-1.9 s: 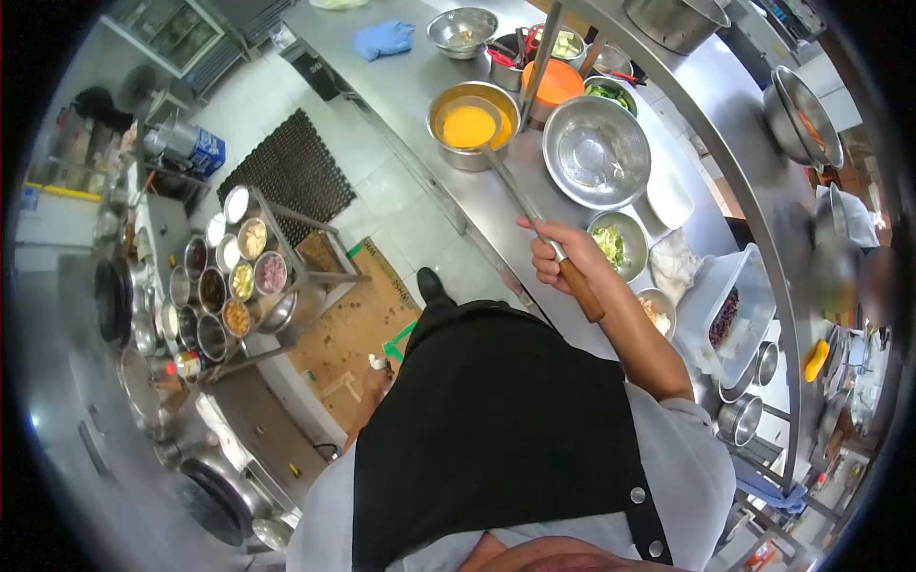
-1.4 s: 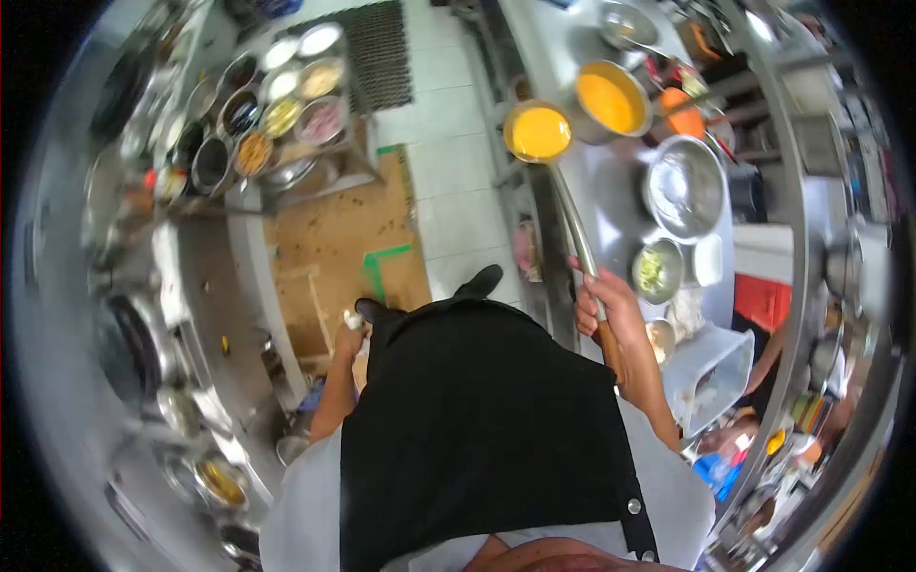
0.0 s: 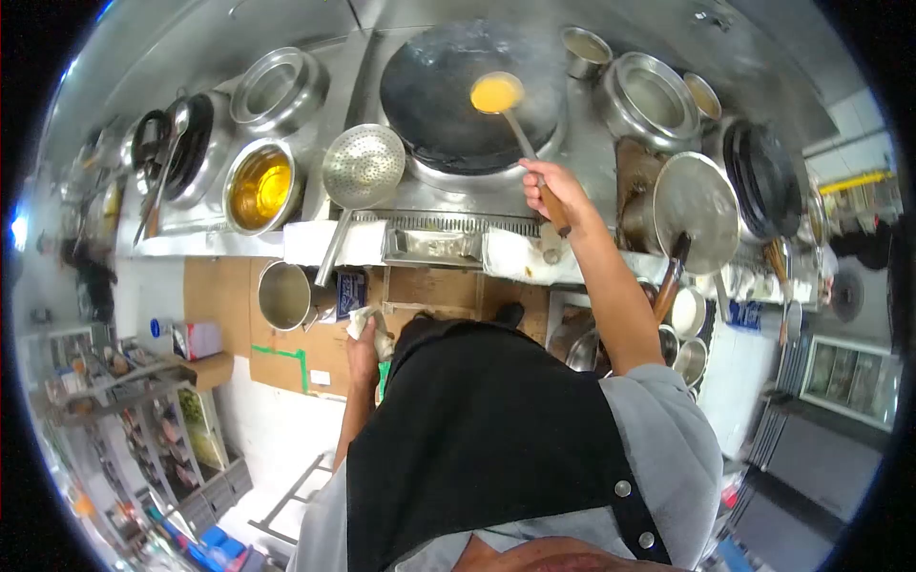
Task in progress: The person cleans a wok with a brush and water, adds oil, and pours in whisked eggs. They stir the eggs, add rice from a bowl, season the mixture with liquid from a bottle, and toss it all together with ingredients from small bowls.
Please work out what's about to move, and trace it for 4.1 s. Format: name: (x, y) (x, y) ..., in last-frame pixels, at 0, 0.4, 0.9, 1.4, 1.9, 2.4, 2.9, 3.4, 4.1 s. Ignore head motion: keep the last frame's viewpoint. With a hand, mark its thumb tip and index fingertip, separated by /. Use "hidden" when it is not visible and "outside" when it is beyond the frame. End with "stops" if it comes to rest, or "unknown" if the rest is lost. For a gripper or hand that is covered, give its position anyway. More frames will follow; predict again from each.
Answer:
long metal ladle with wooden handle: (525, 150) (519, 120) (475, 146) (480, 133) (489, 149) (471, 150) (489, 139) (473, 163) (477, 160)
white cloth: (364, 322) (398, 208) (416, 152) (390, 186) (341, 263) (336, 260) (350, 249) (338, 259) (356, 244)
left hand: (374, 319)/(380, 318) (380, 189)/(409, 200) (427, 145)/(430, 148) (396, 179)/(402, 177) (351, 268)/(354, 266) (347, 270)/(347, 261) (355, 257)/(355, 250) (352, 267)/(350, 258) (366, 236)/(374, 236)
right hand: (524, 164)/(524, 170) (520, 154)/(524, 154) (472, 181)/(477, 167) (481, 172)/(489, 151) (483, 182)/(491, 157) (472, 185)/(477, 165) (477, 173)/(495, 151) (468, 200)/(477, 176) (475, 195)/(491, 171)

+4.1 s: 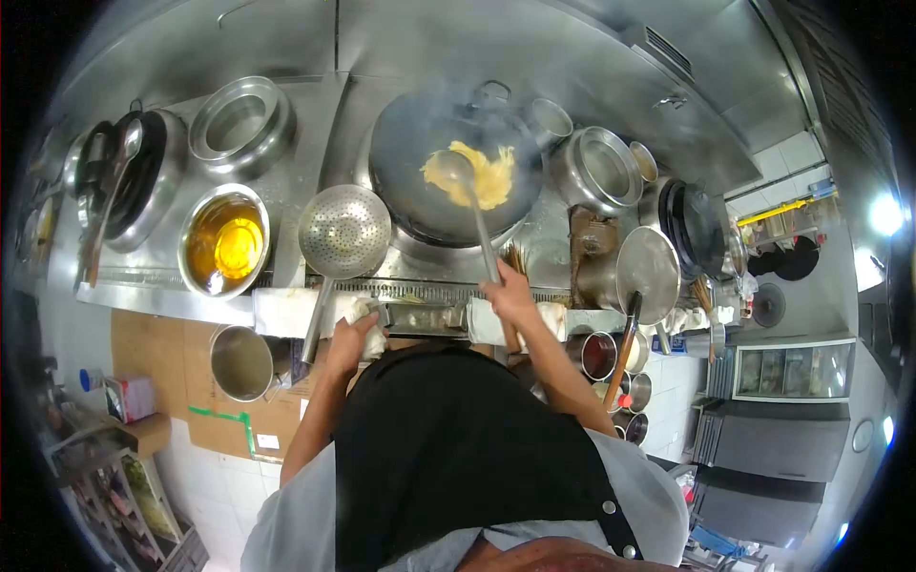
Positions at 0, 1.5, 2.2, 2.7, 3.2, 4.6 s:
long metal ladle with wooden handle: (485, 243) (575, 260) (554, 230) (296, 245) (265, 274) (533, 218)
white cloth: (364, 323) (427, 240) (423, 244) (323, 370) (294, 412) (440, 250)
black wok: (457, 167) (473, 170) (461, 165) (435, 173) (435, 173) (474, 170)
left hand: (378, 316)/(380, 315) (432, 236)/(433, 236) (427, 226)/(429, 236) (332, 368)/(334, 360) (299, 404)/(300, 399) (445, 241)/(443, 241)
right hand: (486, 277)/(495, 253) (549, 306)/(555, 289) (539, 282)/(537, 260) (331, 284)/(320, 261) (289, 299)/(282, 287) (529, 288)/(538, 262)

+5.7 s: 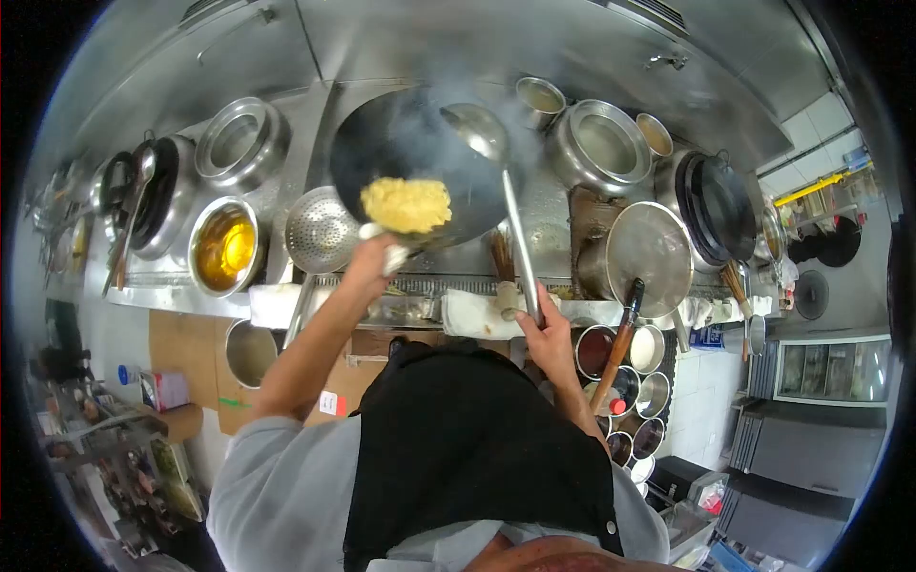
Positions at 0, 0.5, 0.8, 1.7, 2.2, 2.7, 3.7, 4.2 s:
long metal ladle with wooden handle: (517, 236) (514, 274) (500, 260) (537, 258) (541, 297) (518, 323) stops
white cloth: (386, 247) (306, 305) (366, 248) (345, 280) (372, 228) (369, 304) (421, 510) hidden
black wok: (425, 169) (394, 233) (411, 175) (395, 172) (414, 168) (413, 205) (401, 274) (401, 274)
left hand: (395, 240)/(396, 240) (318, 296)/(317, 295) (373, 244)/(374, 242) (358, 272)/(358, 263) (381, 219)/(380, 224) (376, 293)/(376, 293) (422, 514)/(420, 508) (404, 488)/(405, 481)
right hand: (521, 316)/(535, 282) (491, 349)/(515, 319) (475, 344)/(497, 313) (503, 346)/(530, 316) (510, 336)/(532, 316) (497, 395)/(510, 383) outside outside

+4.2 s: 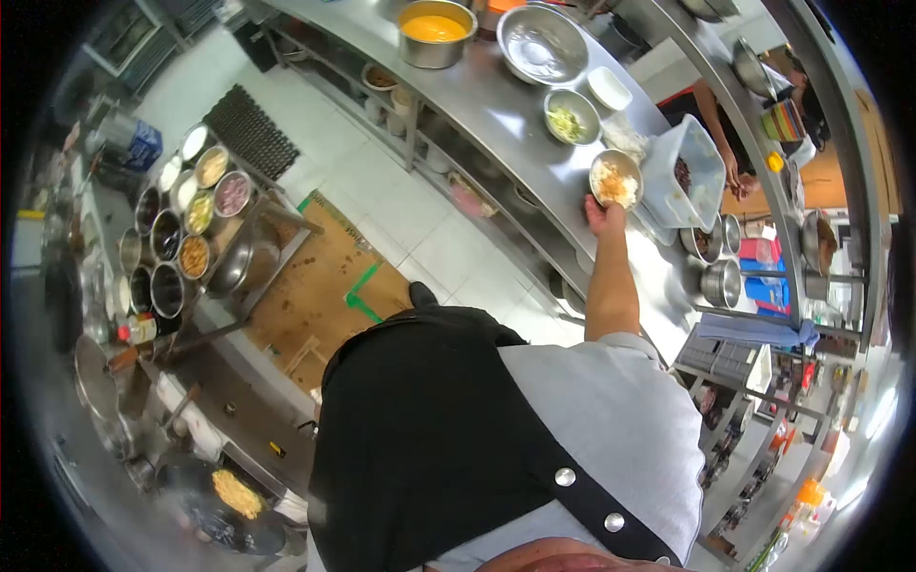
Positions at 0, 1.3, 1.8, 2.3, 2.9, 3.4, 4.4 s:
white cloth: hidden (223, 543) (210, 443) (267, 378) (329, 316) (349, 434) (412, 480)
small steel rice bowl: (615, 180) (213, 539) (209, 414) (624, 237) hidden hidden hidden
left hand: (319, 387)/(316, 388) (231, 543)/(219, 550) (223, 433)/(209, 426) (360, 355)/(346, 347) (344, 329)/(339, 326) (360, 430)/(360, 434) (403, 473)/(406, 472)
right hand: (604, 199)/(599, 194) (255, 414)/(253, 403) (235, 381)/(221, 351) (621, 264)/(615, 262) (702, 272)/(688, 265) (475, 334)/(473, 331) (144, 354)/(129, 323)

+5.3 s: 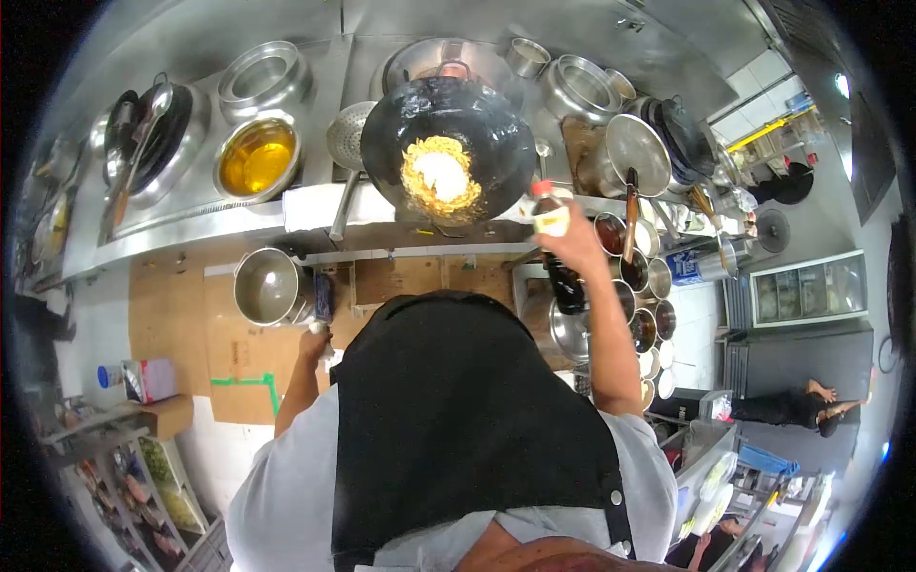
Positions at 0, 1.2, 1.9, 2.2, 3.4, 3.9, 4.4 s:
long metal ladle with wooden handle: (544, 164) (544, 164) (544, 164) (544, 164) (560, 167) (506, 53) (485, 42)
white cloth: (323, 337) (317, 327) (448, 256) (433, 241) (416, 117) (425, 106) (427, 106)
black wok: (447, 152) (447, 152) (447, 152) (447, 152) (447, 77) stops
dark sauce bottle with red cap: (557, 246) (535, 237) (658, 262) (648, 265) (627, 244) hidden hidden
left hand: (331, 336)/(324, 339) (330, 331)/(326, 329) (432, 233)/(451, 246) (424, 215)/(440, 230) (426, 110)/(425, 115) (435, 97)/(437, 105) (438, 99)/(438, 105)
right hand: (541, 238)/(566, 203) (524, 244)/(554, 209) (643, 254)/(665, 259) (634, 268)/(659, 267) (548, 202)/(555, 199) (551, 35)/(517, 29) outside/(501, 8)

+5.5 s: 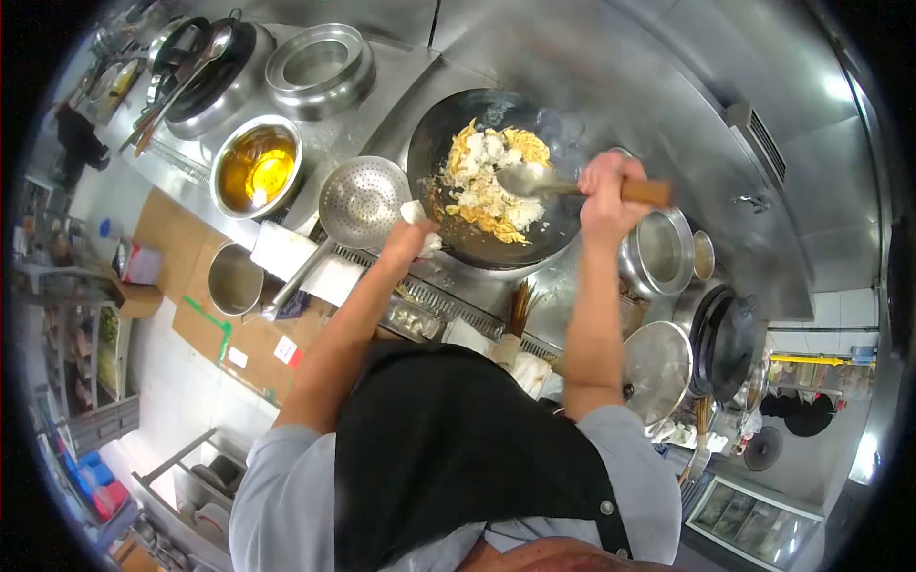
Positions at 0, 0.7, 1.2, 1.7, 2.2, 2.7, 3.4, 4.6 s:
long metal ladle with wooden handle: (572, 186) (530, 171) (482, 178) (583, 184) (584, 193) (594, 218) (529, 216) (523, 153)
white cloth: (421, 226) (420, 226) (422, 224) (359, 274) (355, 275) (366, 272) (412, 217) (414, 218)
black wok: (495, 179) (489, 176) (488, 173) (457, 204) (453, 206) (462, 202) (488, 176) (488, 174)
left hand: (433, 224)/(434, 230) (433, 225)/(432, 231) (432, 222)/(431, 224) (379, 266)/(384, 264) (381, 265)/(387, 259) (387, 268)/(390, 262) (425, 218)/(427, 224) (430, 217)/(428, 222)
right hand: (584, 154)/(574, 173) (573, 145)/(560, 163) (517, 154)/(509, 176) (678, 149)/(647, 171) (707, 156)/(676, 179) (725, 181)/(690, 212) (577, 188)/(565, 214) (558, 132)/(540, 141)

